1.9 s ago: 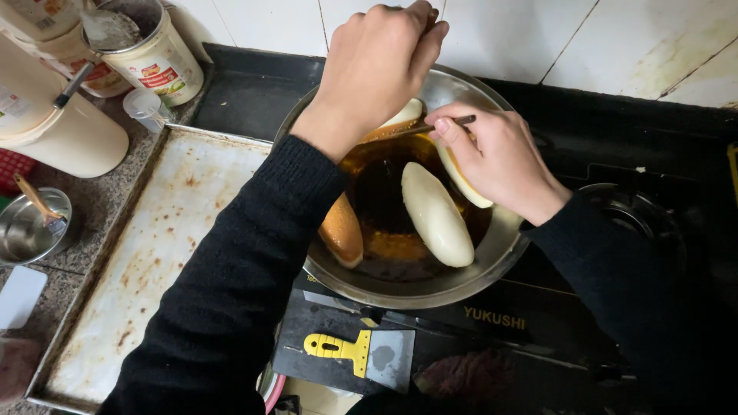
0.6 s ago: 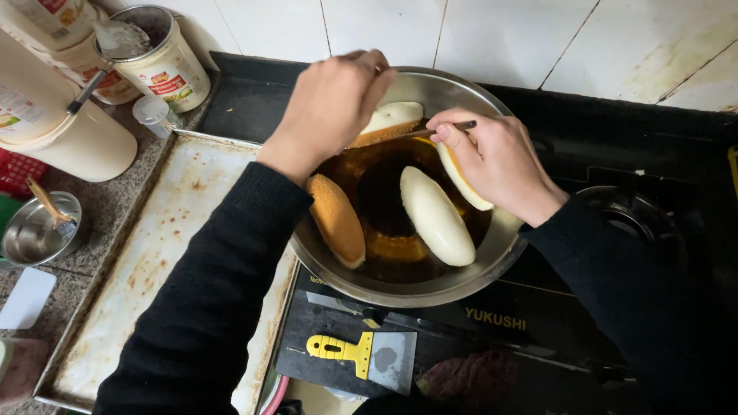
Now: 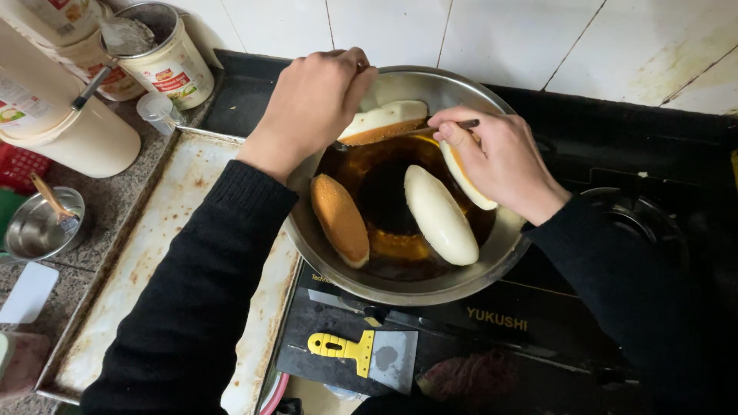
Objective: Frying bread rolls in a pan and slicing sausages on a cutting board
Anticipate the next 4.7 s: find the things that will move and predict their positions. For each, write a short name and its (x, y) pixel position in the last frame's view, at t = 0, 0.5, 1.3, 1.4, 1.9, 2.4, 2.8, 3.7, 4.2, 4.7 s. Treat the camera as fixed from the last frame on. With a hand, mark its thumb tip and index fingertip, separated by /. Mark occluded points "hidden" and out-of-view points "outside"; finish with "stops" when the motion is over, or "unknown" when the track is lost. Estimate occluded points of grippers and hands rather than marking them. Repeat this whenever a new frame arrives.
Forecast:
wooden chopstick: (361, 66) (403, 60) (382, 86) (381, 77) (359, 81) (349, 201) (378, 209) (388, 247) (397, 228) (326, 217)
wooden chopstick: (424, 128) (419, 134) (436, 141) (439, 136) (444, 132) (529, 199) (519, 210) (501, 194) (488, 203) (489, 212)
oval bread roll: (383, 122) (392, 123) (382, 135) (381, 134) (384, 142) (382, 185) stops
oval bread roll: (441, 214) (441, 214) (441, 214) (441, 214) (441, 214) (441, 214) (428, 223) (422, 229) (431, 240) (431, 254)
left hand: (373, 71)/(357, 77) (417, 65)/(402, 70) (389, 50)/(373, 70) (384, 44)/(370, 64) (362, 55)/(346, 75) (350, 183)/(343, 203) (395, 213)/(386, 215) (402, 238)/(385, 248) (389, 214)/(388, 220) (323, 183)/(302, 211)
right hand: (442, 126)/(431, 122) (438, 130)/(427, 124) (454, 138)/(439, 131) (456, 137)/(441, 130) (466, 142)/(449, 131) (558, 193)/(536, 190) (542, 202)/(520, 204) (524, 189)/(503, 189) (505, 198)/(485, 198) (510, 201)/(491, 205)

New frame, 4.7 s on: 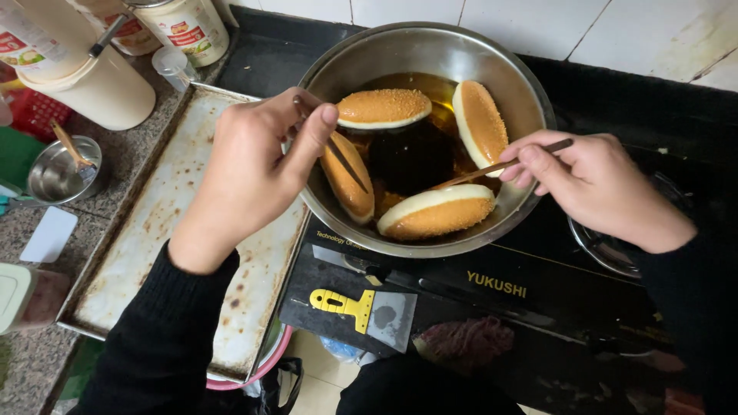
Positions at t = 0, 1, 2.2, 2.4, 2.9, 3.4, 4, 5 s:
wooden chopstick: (334, 150) (381, 124) (396, 126) (395, 117) (456, 111) (441, 117) (422, 124) (403, 118)
wooden chopstick: (498, 166) (515, 158) (512, 158) (515, 159) (522, 153) (520, 153) (507, 154) (551, 183)
left hand: (333, 113)/(311, 143) (370, 23)/(360, 65) (398, 48)/(385, 80) (391, 14)/(384, 57) (463, 17)/(443, 40) unknown
right hand: (521, 153)/(501, 160) (535, 136)/(514, 154) (532, 137)/(510, 155) (535, 137)/(513, 155) (539, 130)/(517, 152) (540, 129)/(517, 151) (524, 133)/(503, 149) (580, 149)/(543, 171)

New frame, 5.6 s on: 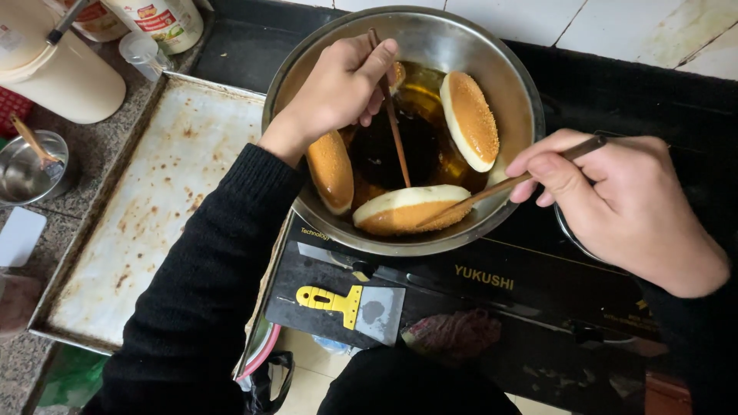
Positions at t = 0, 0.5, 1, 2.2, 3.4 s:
wooden chopstick: (391, 110) (391, 105) (383, 97) (267, 90) (222, 203)
wooden chopstick: (513, 181) (517, 168) (509, 152) (577, 133) (220, 211)
oval bread roll: (412, 210) (414, 200) (409, 182) (419, 212) (419, 212)
left hand: (395, 41)/(385, 80) (392, 39)/(385, 75) (386, 36)/(372, 71) (231, 101)/(248, 98) (218, 282)/(219, 262)
right hand: (529, 158)/(512, 167) (540, 144)/(514, 157) (534, 138)/(510, 142) (616, 136)/(587, 127) (240, 290)/(212, 246)

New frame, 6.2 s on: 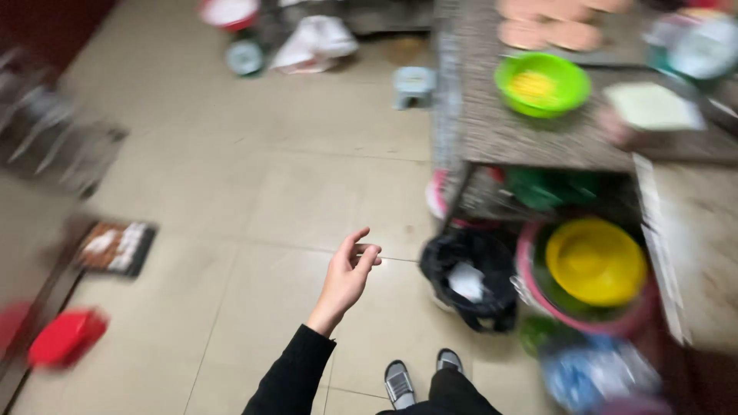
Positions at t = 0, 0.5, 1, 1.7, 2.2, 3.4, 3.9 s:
left hand: (373, 251)/(367, 232) (137, 333)/(120, 328) outside outside outside outside outside

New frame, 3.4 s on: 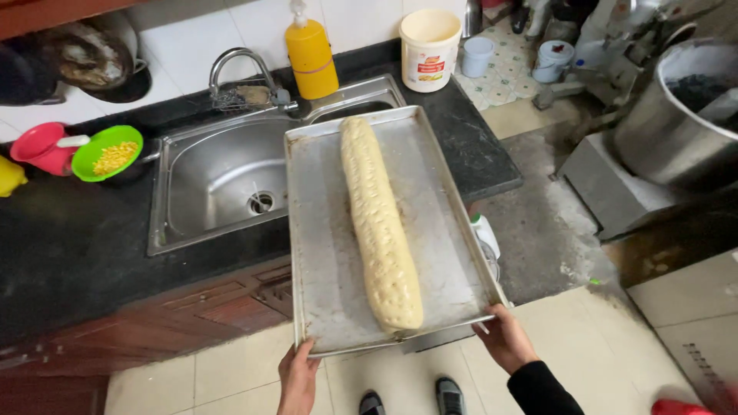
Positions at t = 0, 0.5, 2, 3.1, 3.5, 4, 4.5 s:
metal baking tray with a long dough loaf: (384, 227) (464, 190) (366, 209) hidden hidden hidden hidden
left hand: (311, 338)/(312, 334) (397, 293)/(396, 290) outside outside outside outside outside
right hand: (487, 310)/(490, 304) (562, 273)/(567, 271) (281, 226)/(277, 226) outside outside outside outside

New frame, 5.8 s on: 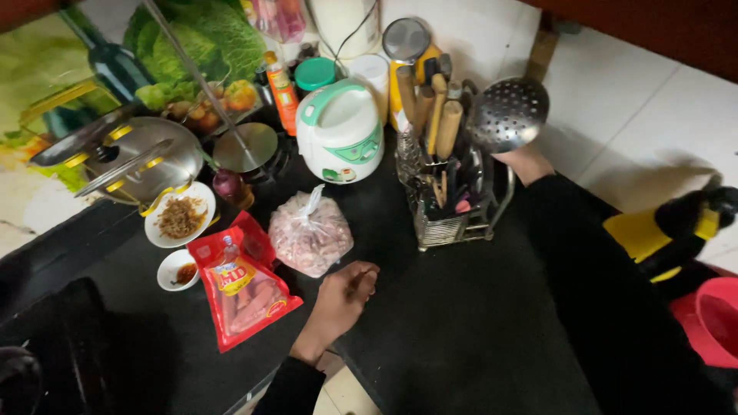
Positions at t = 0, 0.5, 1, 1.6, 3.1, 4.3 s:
round dark cutting board: hidden (488, 189) (491, 188) (504, 208) (482, 403) outside
left hand: (373, 275)/(379, 272) (355, 283)/(361, 283) (352, 305)/(360, 303) (334, 325)/(344, 322) outside outside
right hand: (489, 104)/(494, 103) (483, 125)/(486, 120) (501, 126)/(505, 119) (556, 145)/(540, 159) outside outside

